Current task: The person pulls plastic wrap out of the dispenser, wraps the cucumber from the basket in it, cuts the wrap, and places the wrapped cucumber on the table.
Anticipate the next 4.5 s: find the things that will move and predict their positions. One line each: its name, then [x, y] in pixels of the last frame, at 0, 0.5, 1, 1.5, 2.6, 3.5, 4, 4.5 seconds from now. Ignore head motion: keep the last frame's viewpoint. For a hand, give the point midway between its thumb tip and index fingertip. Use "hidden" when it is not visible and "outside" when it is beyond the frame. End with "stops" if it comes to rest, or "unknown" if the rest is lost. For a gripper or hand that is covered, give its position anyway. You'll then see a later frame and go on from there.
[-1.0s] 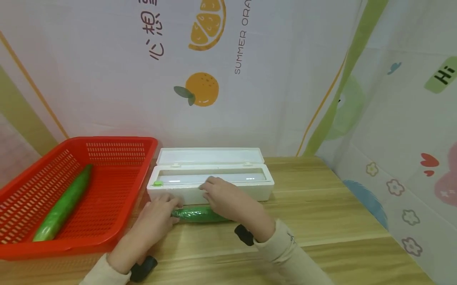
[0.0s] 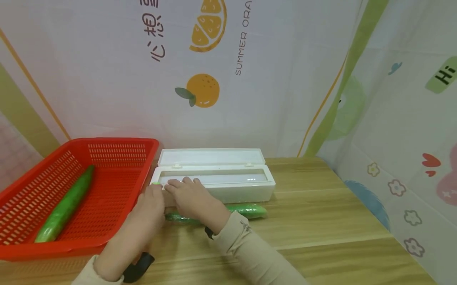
small green slide cutter: [156, 184] [156, 184] [155, 185] hidden [168, 186] [187, 186] hidden hidden
right hand: [163, 198] [161, 192] [150, 189] [152, 192] [163, 190] [180, 186] [199, 184] [208, 183]

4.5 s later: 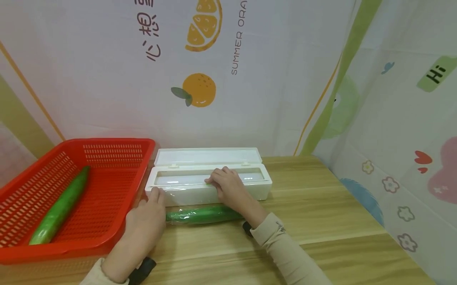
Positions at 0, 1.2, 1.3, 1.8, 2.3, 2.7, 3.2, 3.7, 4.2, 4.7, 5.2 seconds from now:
left hand: [155, 206] [172, 196] [172, 196] [170, 197] [169, 197] [169, 198] [169, 199] [169, 199] [169, 198] [176, 199] [188, 212]
right hand: [204, 182] [208, 184] [209, 184] [215, 183] [233, 184] [242, 184] [259, 185] [258, 184] [263, 182] [235, 209] [234, 209]

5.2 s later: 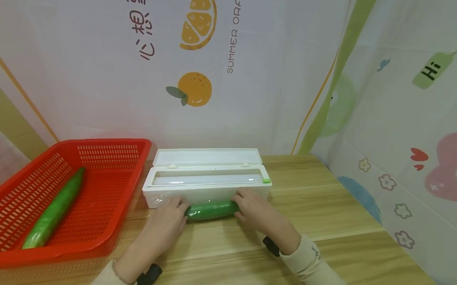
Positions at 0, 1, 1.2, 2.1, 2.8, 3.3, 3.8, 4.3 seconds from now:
green cucumber in plastic wrap: [211, 211] [211, 226] [212, 228] [211, 233] [211, 231] [212, 225] [212, 221] [214, 217]
left hand: [185, 212] [187, 230] [188, 232] [188, 243] [187, 233] [190, 228] [188, 224] [183, 219]
right hand: [231, 208] [235, 222] [235, 226] [234, 231] [234, 230] [232, 224] [232, 218] [237, 214]

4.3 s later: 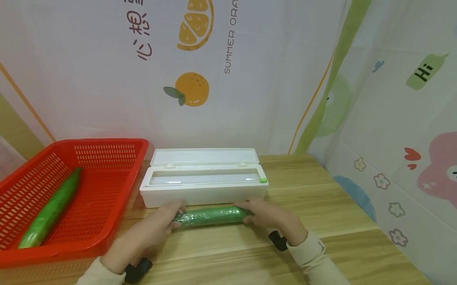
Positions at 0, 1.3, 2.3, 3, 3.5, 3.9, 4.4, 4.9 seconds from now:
green cucumber in plastic wrap: [211, 216] [224, 205] [218, 195] [219, 193] [220, 194] [223, 186] [238, 170] [258, 161]
left hand: [180, 219] [187, 207] [177, 201] [175, 198] [167, 198] [168, 187] [170, 202] [170, 201]
right hand: [234, 214] [260, 199] [249, 187] [262, 192] [247, 200] [254, 196] [264, 187] [276, 180]

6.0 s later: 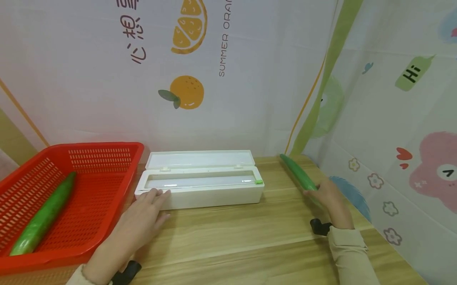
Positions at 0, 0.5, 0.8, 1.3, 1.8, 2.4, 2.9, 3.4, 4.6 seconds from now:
green cucumber in plastic wrap: [302, 177] [308, 185] [308, 186] [304, 189] stops
left hand: [166, 205] [166, 205] [166, 205] [166, 205] [166, 205] [160, 194] [155, 183] [159, 184] [154, 181]
right hand: [308, 196] [313, 203] [312, 201] [277, 176] [247, 181] stops

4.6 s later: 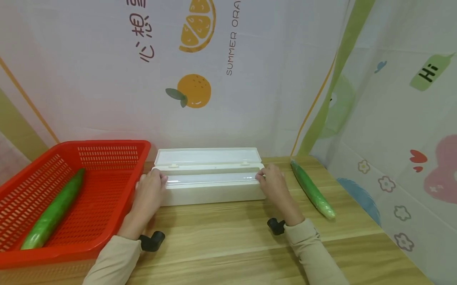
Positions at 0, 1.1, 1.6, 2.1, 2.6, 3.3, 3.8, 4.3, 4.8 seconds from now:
clear plastic wrap sheet: [211, 179] [212, 176] [213, 172] [213, 170] [213, 168] [212, 164] [212, 161] [211, 159] [208, 156]
left hand: [160, 179] [161, 171] [165, 171] [162, 167] [160, 161] [156, 154] [153, 150] [148, 147] [142, 144]
right hand: [253, 178] [254, 170] [258, 166] [257, 164] [259, 160] [262, 154] [264, 150] [265, 148] [263, 141]

